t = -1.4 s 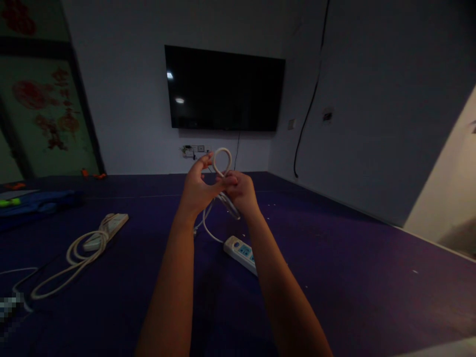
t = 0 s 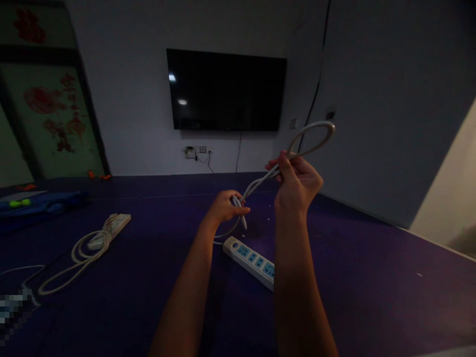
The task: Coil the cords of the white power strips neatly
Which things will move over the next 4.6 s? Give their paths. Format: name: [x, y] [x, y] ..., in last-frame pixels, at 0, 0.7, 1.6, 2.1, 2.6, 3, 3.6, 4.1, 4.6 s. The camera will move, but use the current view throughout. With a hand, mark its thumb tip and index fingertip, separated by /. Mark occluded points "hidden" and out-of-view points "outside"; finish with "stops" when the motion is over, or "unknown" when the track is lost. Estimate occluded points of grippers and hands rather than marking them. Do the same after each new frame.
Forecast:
white power strip with blue sockets and cord: [250, 260] [254, 262] [251, 264] [237, 263] [221, 270] [180, 252] [178, 239] [180, 239] [151, 224]
left hand: [250, 212]/[243, 206] [252, 225]/[248, 214] [192, 202]/[190, 193] [222, 243]/[211, 270] [219, 251]/[208, 245] [190, 257]/[177, 242] [185, 250]/[178, 236] [188, 254]/[178, 239] [159, 232]/[149, 227]
right hand: [286, 152]/[278, 153] [270, 164]/[270, 165] [257, 246]/[259, 241] [230, 279]/[240, 245] [218, 245]/[221, 236] [203, 230]/[197, 229] [207, 234]/[196, 239] [211, 230]/[200, 233] unknown

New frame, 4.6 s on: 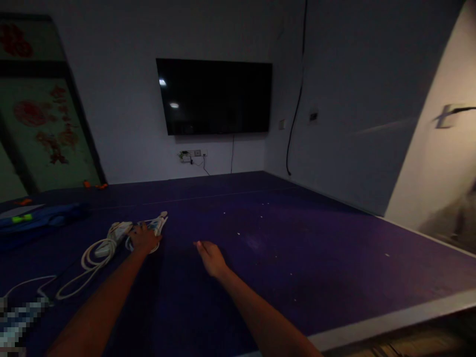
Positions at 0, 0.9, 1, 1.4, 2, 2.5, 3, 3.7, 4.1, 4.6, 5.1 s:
white power strip with blue sockets and cord: [152, 229] [141, 233] stops
left hand: [161, 236]/[151, 233] [204, 241]/[222, 238] [201, 243]/[220, 244] [204, 242]/[214, 250] [205, 242]/[217, 251] stops

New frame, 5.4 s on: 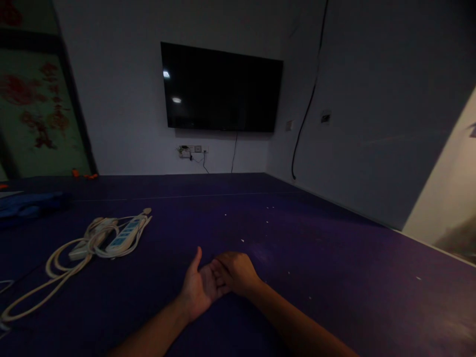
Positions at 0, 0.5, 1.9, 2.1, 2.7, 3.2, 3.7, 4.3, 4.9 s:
white power strip with blue sockets and cord: [126, 235] [126, 235] [129, 231] [132, 229] [132, 229] [131, 229] [134, 228] [133, 225] [150, 214]
left hand: [203, 248]/[223, 263] [202, 249]/[224, 264] [136, 241]/[126, 236] [140, 243]/[127, 237] [138, 241]/[127, 240] [140, 239]/[125, 239] [137, 240]/[127, 240] [139, 233]/[128, 237] [154, 217]/[146, 222]
right hand: [215, 264]/[217, 271] [215, 263]/[217, 271] [223, 249]/[227, 262] [222, 249]/[226, 263] [220, 252]/[224, 264] stops

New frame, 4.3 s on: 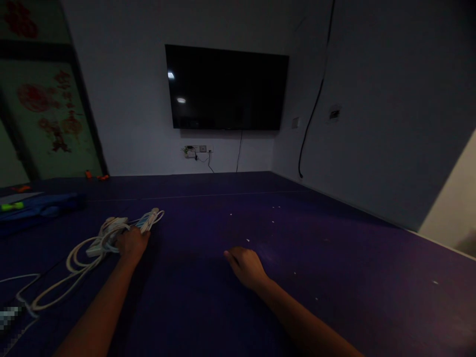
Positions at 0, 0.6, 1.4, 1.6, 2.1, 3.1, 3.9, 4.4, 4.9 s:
white power strip with blue sockets and cord: [143, 224] [158, 214] [226, 249] [226, 256] [230, 258] [230, 263] [228, 257] stops
left hand: [148, 232]/[138, 236] [162, 217]/[154, 221] [226, 268]/[220, 254] [234, 282]/[225, 261] [203, 260]/[200, 248] [205, 257]/[205, 246] [210, 265]/[214, 255] [215, 262]/[210, 277] [208, 256]/[208, 269]
right hand: [225, 253]/[229, 264] [225, 254]/[229, 264] [223, 254]/[225, 241] [227, 259]/[226, 244] [234, 256]/[228, 247] [239, 251]/[237, 248] [212, 264]/[214, 276] [210, 272]/[217, 285] [214, 279]/[211, 283]

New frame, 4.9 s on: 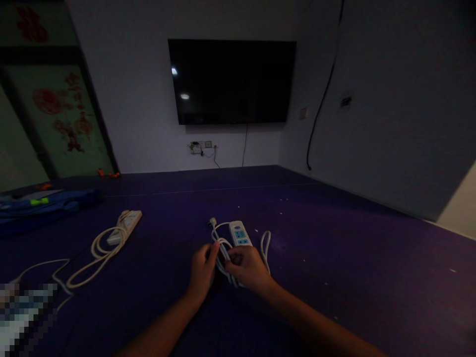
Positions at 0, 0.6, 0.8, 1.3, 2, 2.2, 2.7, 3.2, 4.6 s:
left hand: [219, 243]/[220, 255] [210, 239]/[210, 250] [211, 238]/[211, 249] [214, 240]/[216, 252] [212, 238]/[215, 247] [210, 237]/[212, 244] [207, 237]/[211, 242] [207, 236]/[209, 243] [206, 235]/[204, 236]
right hand: [226, 264]/[223, 268] [233, 284]/[228, 282] [228, 279]/[232, 284] [224, 248]/[225, 263] [229, 256]/[228, 265] [234, 251]/[232, 260] [243, 243]/[241, 251] [247, 243]/[237, 233] [279, 213]/[272, 215]

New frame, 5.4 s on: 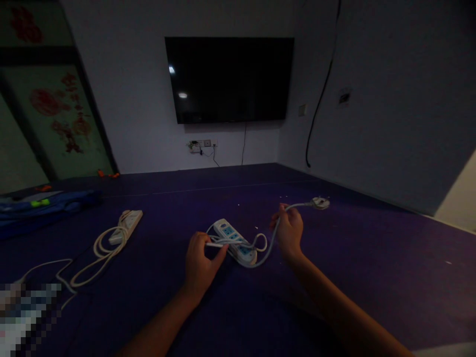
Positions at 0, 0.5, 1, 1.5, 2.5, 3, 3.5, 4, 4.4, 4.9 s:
left hand: [224, 245]/[213, 246] [177, 223]/[175, 234] [168, 221]/[175, 226] [193, 224]/[191, 220] [217, 240]/[218, 233] [205, 233]/[207, 227] [170, 226]/[174, 228] [178, 219]/[192, 228] [182, 219]/[198, 230] [190, 220]/[204, 230]
right hand: [281, 205]/[280, 208] [266, 209]/[265, 215] [257, 216]/[254, 219] [242, 231]/[238, 232] [253, 225]/[255, 231] [227, 258]/[232, 263] [237, 264]/[233, 262] [234, 288]/[229, 271] [241, 271]/[239, 264] [240, 262]/[238, 260]

